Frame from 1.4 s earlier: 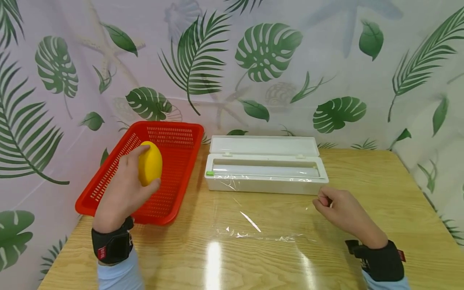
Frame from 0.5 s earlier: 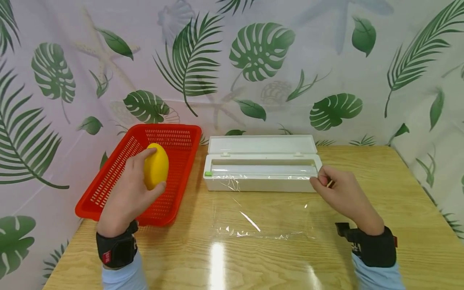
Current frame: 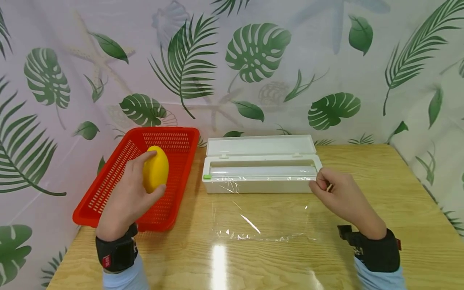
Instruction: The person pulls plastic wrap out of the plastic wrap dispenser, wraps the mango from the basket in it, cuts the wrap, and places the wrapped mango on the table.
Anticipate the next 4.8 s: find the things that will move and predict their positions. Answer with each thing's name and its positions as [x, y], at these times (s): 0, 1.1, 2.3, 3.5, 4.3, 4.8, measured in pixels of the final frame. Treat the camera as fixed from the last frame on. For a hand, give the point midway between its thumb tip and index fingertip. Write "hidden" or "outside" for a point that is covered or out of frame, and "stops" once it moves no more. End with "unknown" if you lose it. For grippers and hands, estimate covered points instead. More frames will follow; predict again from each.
yellow mango: [155, 170] [160, 170] [173, 174] [201, 181] [227, 192] [244, 201]
left hand: [172, 168] [176, 170] [189, 174] [215, 182] [238, 193] [255, 202]

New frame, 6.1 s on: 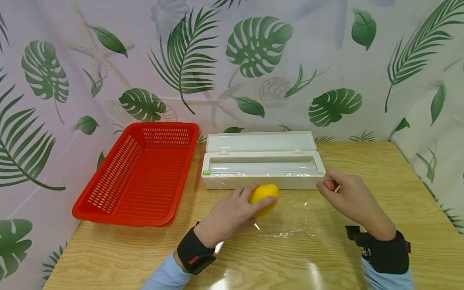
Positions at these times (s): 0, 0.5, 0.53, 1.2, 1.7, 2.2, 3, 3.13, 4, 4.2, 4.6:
yellow mango: [261, 202] [270, 201] [271, 201] [279, 203] [281, 206] [278, 208] [275, 204] stops
left hand: [270, 205] [276, 202] [276, 202] [284, 199] [287, 201] [287, 204] [278, 198] [277, 197] [275, 195] [270, 193] [250, 198]

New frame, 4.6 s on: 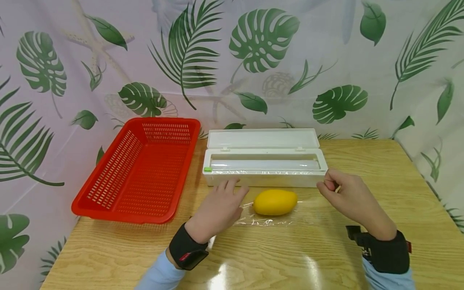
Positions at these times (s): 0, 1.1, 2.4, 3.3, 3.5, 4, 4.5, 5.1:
clear plastic wrap sheet: [262, 217] [262, 217] [253, 206] [270, 203] [273, 204] [276, 205] stops
left hand: [252, 196] [228, 210] [246, 192] [274, 184] [278, 185] [281, 184] [284, 183] [286, 187]
right hand: [323, 184] [310, 188] [283, 196] [283, 195] [283, 196] [284, 196] [288, 192] [290, 193]

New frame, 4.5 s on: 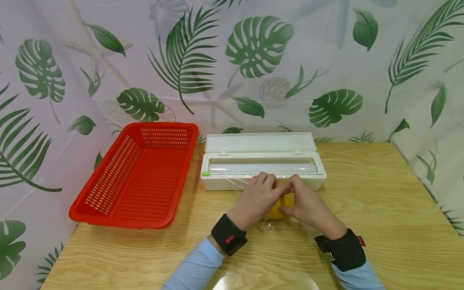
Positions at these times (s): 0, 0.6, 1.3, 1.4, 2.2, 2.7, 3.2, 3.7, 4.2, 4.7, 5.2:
clear plastic wrap sheet: [273, 209] [274, 210] [273, 209] [273, 209] [274, 209] [275, 210] [277, 210] [282, 210] stops
left hand: [282, 186] [283, 190] [279, 191] [278, 190] [278, 198] stops
right hand: [286, 196] [288, 196] [288, 196] [288, 196] [288, 196] [288, 196] [290, 195] [307, 203] [305, 213] [312, 219] [313, 208]

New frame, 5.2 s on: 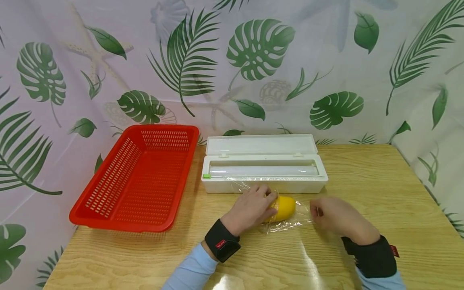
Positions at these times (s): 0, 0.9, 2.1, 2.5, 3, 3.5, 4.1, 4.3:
clear plastic wrap sheet: [286, 212] [279, 208] [276, 206] stops
left hand: [280, 199] [280, 198] [278, 200] [277, 197] [273, 205] [275, 199] stops
right hand: [315, 210] [289, 195] [281, 192] [285, 194] [285, 200] [280, 197] stops

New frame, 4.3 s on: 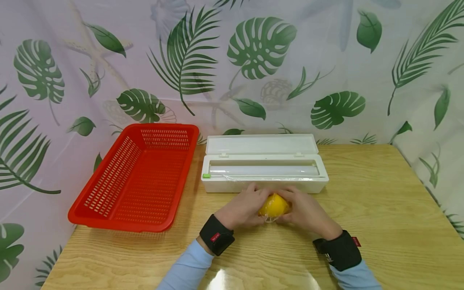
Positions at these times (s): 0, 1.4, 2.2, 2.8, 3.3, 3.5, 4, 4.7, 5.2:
left hand: [275, 201] [271, 198] [271, 199] [271, 197] [271, 192] [270, 192] [269, 191] [268, 196] [269, 195]
right hand: [278, 200] [278, 199] [279, 197] [284, 197] [285, 198] [287, 198] [287, 198] stops

